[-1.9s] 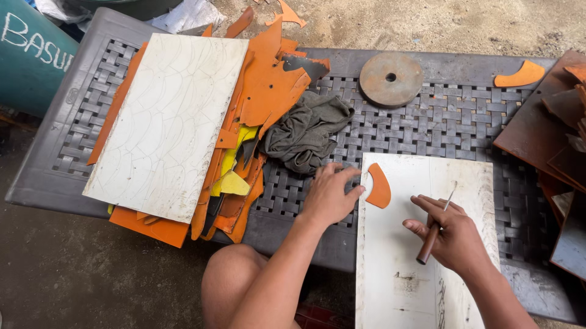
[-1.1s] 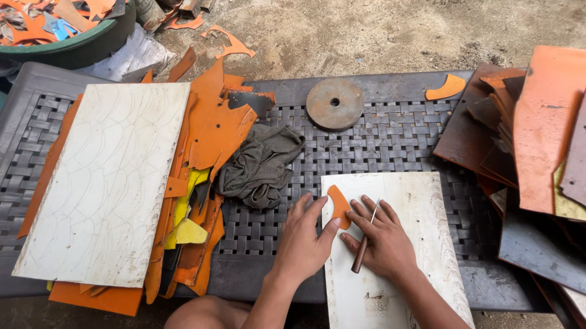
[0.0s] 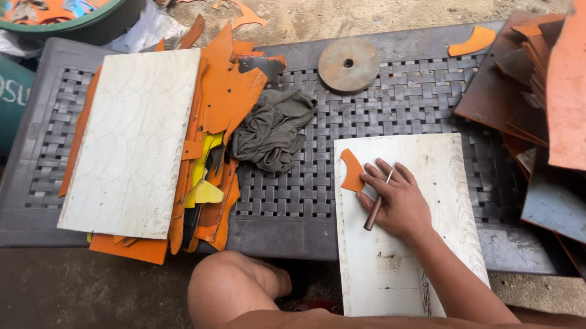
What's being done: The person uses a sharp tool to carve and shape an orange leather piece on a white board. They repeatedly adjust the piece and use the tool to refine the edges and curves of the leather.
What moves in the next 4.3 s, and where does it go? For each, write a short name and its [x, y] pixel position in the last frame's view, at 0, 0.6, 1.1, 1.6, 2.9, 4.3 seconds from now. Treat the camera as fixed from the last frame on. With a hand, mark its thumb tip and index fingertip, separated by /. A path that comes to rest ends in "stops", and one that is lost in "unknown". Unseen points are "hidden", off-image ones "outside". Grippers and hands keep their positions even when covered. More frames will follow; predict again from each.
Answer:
small curved orange leather piece: [352, 171] [353, 165] [353, 158] [348, 154] stops
wooden-handled awl: [378, 202] [379, 195] [375, 184] [368, 183] stops
left hand: [304, 167]/[329, 162] [331, 159]/[332, 146] [347, 177]/[344, 148] [344, 172]/[342, 147] [335, 164]/[341, 146] [341, 170]/[342, 147]
right hand: [357, 195]/[362, 174] [355, 190]/[362, 170] [350, 184]/[360, 163] [346, 180]/[354, 159] [344, 181]/[353, 162] [343, 185]/[351, 165]

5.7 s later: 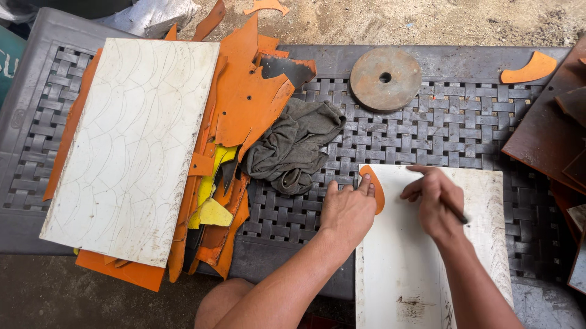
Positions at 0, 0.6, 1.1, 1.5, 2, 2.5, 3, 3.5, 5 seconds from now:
small curved orange leather piece: [375, 188] [380, 189] [381, 190] [379, 190] [378, 190] [373, 183] [368, 177] [363, 171] [369, 194]
wooden-handled awl: [443, 201] [426, 158] [426, 160] [424, 183] [431, 249] [402, 248] [401, 248] [479, 195] [370, 142]
left hand: [358, 201]/[368, 182] [364, 198]/[372, 174] [365, 198]/[372, 174] [361, 201]/[368, 177] [366, 199]/[360, 206] [379, 189]/[377, 191] [376, 192]/[375, 195] [380, 199]/[380, 201] [390, 222]/[385, 223]
right hand: [428, 170]/[408, 170] [401, 149]/[389, 163] [399, 151]/[388, 164] [399, 169]/[392, 183] [411, 221]/[392, 222] [384, 229]/[375, 224] [377, 228]/[375, 231] [447, 162]/[423, 172] [345, 154]/[355, 160]

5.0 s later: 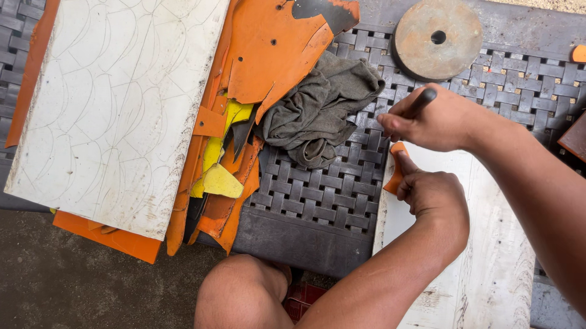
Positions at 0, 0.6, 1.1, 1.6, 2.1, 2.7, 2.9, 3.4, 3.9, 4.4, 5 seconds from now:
small curved orange leather piece: [396, 169] [399, 173] [394, 165] [421, 201] [426, 188] [440, 170] [439, 168] [438, 167] [438, 168] [437, 167] [442, 161]
wooden-handled awl: [414, 109] [416, 104] [507, 116] [535, 213] [470, 221] [461, 211] [460, 209] stops
left hand: [416, 202]/[410, 202] [413, 207]/[409, 205] [417, 201]/[413, 196] [383, 206]/[408, 180] [416, 206]/[418, 175] [429, 190]/[433, 167] [430, 189]/[433, 166] [431, 189]/[433, 166] [412, 186]/[434, 163] [409, 186]/[434, 163] [424, 185]/[431, 159]
right hand: [383, 121]/[390, 129] [396, 112]/[395, 127] [474, 107]/[456, 129] [520, 183]/[503, 178] [434, 222]/[449, 190] [432, 203]/[443, 177] [432, 202]/[442, 176] [430, 203]/[439, 177] [433, 202]/[441, 175] [431, 201]/[440, 175] [438, 202]/[446, 174]

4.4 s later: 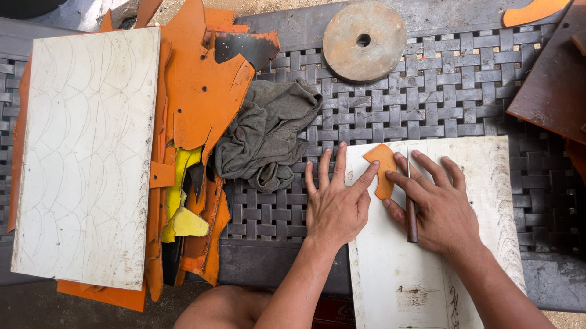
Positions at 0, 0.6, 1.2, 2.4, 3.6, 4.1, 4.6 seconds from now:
small curved orange leather piece: [383, 169] [386, 162] [383, 160] [381, 156] [367, 165] [375, 182] [377, 185]
wooden-handled awl: [410, 203] [410, 201] [434, 114] [440, 250] [489, 151] [370, 141] [350, 160]
left hand: [364, 192]/[379, 165] [377, 188]/[379, 161] [364, 187]/[372, 155] [373, 174]/[372, 180] [394, 185]/[384, 179] [400, 191]/[398, 195] [398, 196]/[396, 195]
right hand: [383, 203]/[388, 176] [389, 203]/[391, 174] [406, 106]/[397, 126] [413, 214]/[398, 216] [444, 116]/[419, 129] [344, 159]/[365, 174] [329, 160]/[352, 158]

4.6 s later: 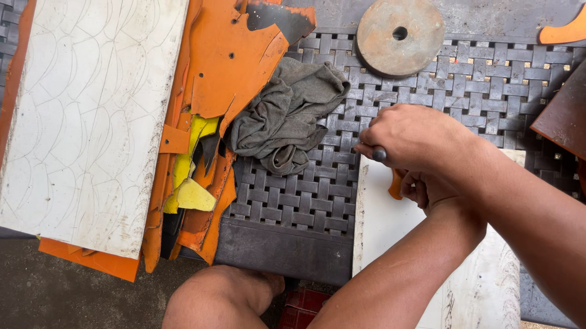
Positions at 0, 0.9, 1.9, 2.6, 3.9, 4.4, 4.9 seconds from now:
small curved orange leather piece: [396, 183] [395, 174] [385, 224] [432, 177] [434, 172] stops
wooden-handled awl: [379, 154] [419, 106] [509, 216] [460, 218] stops
left hand: [418, 197]/[415, 195] [411, 194]/[406, 179] [369, 209]/[390, 186] [426, 189]/[433, 160] [426, 192]/[428, 166] [410, 188]/[429, 164] [404, 187]/[430, 163]
right hand: [357, 150]/[381, 151] [386, 113]/[394, 134] [494, 186]/[490, 177] [426, 209]/[441, 181] [429, 202]/[439, 178] stops

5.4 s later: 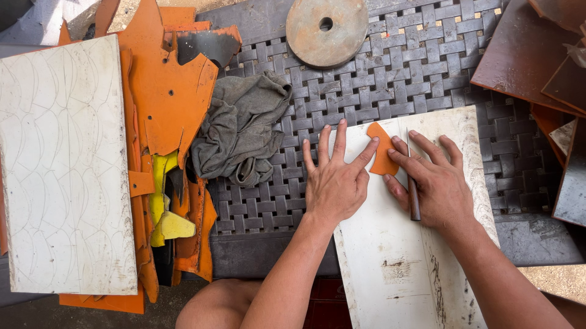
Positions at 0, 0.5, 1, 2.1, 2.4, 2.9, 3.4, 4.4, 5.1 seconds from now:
small curved orange leather piece: [382, 150] [387, 148] [384, 144] [383, 145] [391, 153] [391, 166] [370, 129] [372, 160] [370, 150]
wooden-handled awl: [413, 185] [411, 181] [433, 106] [422, 224] [421, 211] [412, 203] [504, 127] [343, 129] [360, 81]
left hand: [362, 170]/[378, 143] [375, 166]/[379, 138] [364, 162]/[375, 134] [363, 161]/[372, 132] [370, 152]/[371, 151] [375, 152]/[377, 153] [402, 160]/[398, 158] [405, 185]/[401, 176] [394, 182]/[386, 169]
right hand: [385, 180]/[390, 154] [388, 178]/[392, 148] [407, 95]/[390, 110] [405, 192]/[390, 191] [400, 186]/[387, 183] [388, 182]/[383, 187] [448, 97]/[423, 110] [332, 129]/[359, 129] [341, 96]/[363, 112]

